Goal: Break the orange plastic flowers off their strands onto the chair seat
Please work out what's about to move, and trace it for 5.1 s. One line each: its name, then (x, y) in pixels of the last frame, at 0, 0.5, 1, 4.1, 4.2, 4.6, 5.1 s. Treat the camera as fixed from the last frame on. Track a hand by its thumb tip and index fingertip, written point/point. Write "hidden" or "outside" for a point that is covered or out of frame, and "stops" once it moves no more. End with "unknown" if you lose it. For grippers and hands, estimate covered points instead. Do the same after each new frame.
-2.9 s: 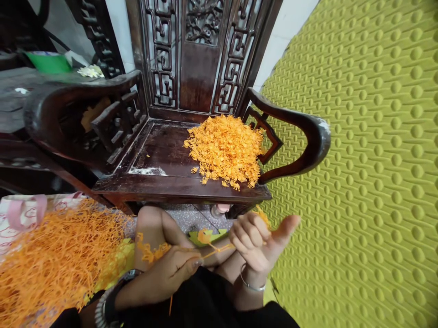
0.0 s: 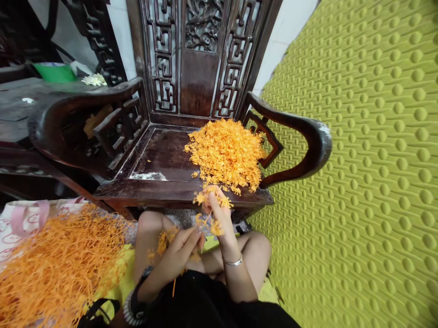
orange plastic flower strands: (195, 232) (203, 257) (177, 245) hidden (184, 243) (196, 227) (199, 256)
left hand: (201, 226)/(199, 248) (197, 267)/(182, 294) (173, 237)/(172, 258) unknown
right hand: (209, 191)/(205, 196) (244, 205)/(253, 234) (248, 128)/(252, 134) (217, 139)/(227, 130) (227, 141)/(230, 135) (211, 234)/(200, 206) (260, 196)/(265, 230)

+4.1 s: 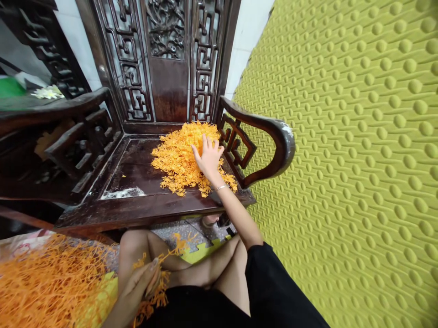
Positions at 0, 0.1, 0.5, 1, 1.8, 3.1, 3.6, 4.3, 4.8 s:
orange plastic flower strands: hidden (164, 264) (175, 243) (177, 278) (146, 266) (138, 240) (120, 243) (141, 252) (118, 262)
right hand: (193, 145)/(202, 135) (201, 147)/(204, 140) (189, 250)/(178, 219) (234, 200)/(243, 235) (201, 127)/(207, 135) (200, 126)/(207, 125) (150, 247)/(159, 246) (195, 191)/(192, 170) (173, 256)/(174, 263)

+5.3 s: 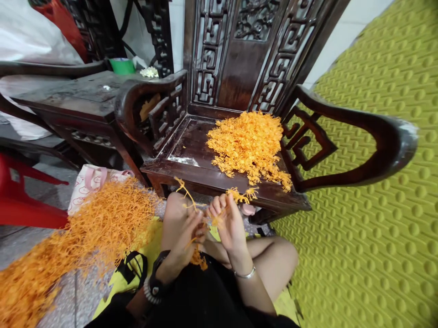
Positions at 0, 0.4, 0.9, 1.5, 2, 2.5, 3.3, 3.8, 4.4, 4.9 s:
orange plastic flower strands: (205, 216) (201, 234) (207, 260) (186, 217) (186, 212) (194, 230) (202, 244) (184, 203) (187, 192) (200, 226)
right hand: (228, 194)/(222, 209) (263, 190)/(256, 216) (345, 257)/(315, 266) (303, 105)/(303, 126) (271, 124)/(283, 112) (221, 203)/(222, 233) unknown

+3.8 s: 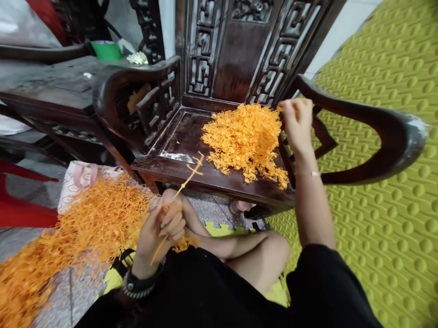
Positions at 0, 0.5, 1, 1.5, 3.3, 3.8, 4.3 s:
orange plastic flower strands: (174, 205) (178, 193) (192, 228) (200, 257) (211, 243) (208, 280) (157, 214)
left hand: (169, 199)/(163, 225) (168, 184)/(163, 202) (176, 206)/(176, 224) (200, 244)/(185, 259) (216, 216)/(215, 226) (192, 285)/(181, 292) (148, 212)/(148, 223)
right hand: (286, 109)/(276, 117) (192, 233)/(189, 220) (210, 226)/(210, 231) (206, 239)/(215, 242) (225, 211)/(230, 229) unknown

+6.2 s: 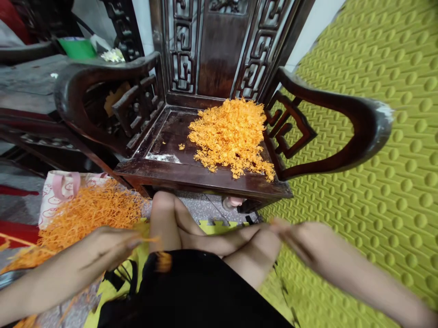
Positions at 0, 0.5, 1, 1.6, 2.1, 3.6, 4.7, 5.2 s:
orange plastic flower strands: (133, 244) (161, 210) (176, 214) (154, 198) (175, 194) (111, 236) (167, 192) (158, 194)
left hand: (126, 254)/(131, 243) (149, 201)/(157, 219) (172, 211)/(177, 226) (148, 184)/(156, 200) (164, 173)/(173, 179) (96, 234)/(107, 272) (138, 166)/(132, 183) (139, 170)/(130, 191)
right hand: (277, 231)/(282, 245) (239, 106)/(242, 108) (187, 221)/(195, 214) (264, 109)/(264, 107) (202, 161)/(197, 150) (261, 159)/(255, 159) (241, 110)/(244, 110) (201, 203)/(209, 216)

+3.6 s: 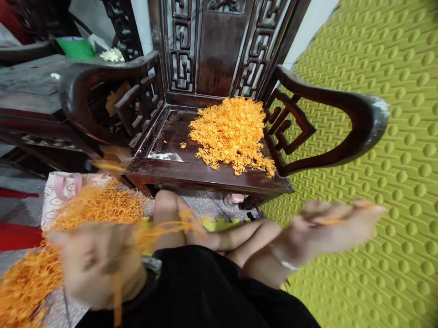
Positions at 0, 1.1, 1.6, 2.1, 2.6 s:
orange plastic flower strands: (127, 232) (174, 190) (165, 193) (95, 210) (163, 181)
left hand: (116, 229)/(123, 268) (146, 166)/(141, 183) (146, 171)/(139, 191) (46, 195)/(62, 224) (136, 168)/(136, 184)
right hand: (264, 157)/(258, 157) (241, 110)/(244, 110) (207, 201)/(215, 213) (284, 135)/(279, 142) (223, 127)/(222, 126)

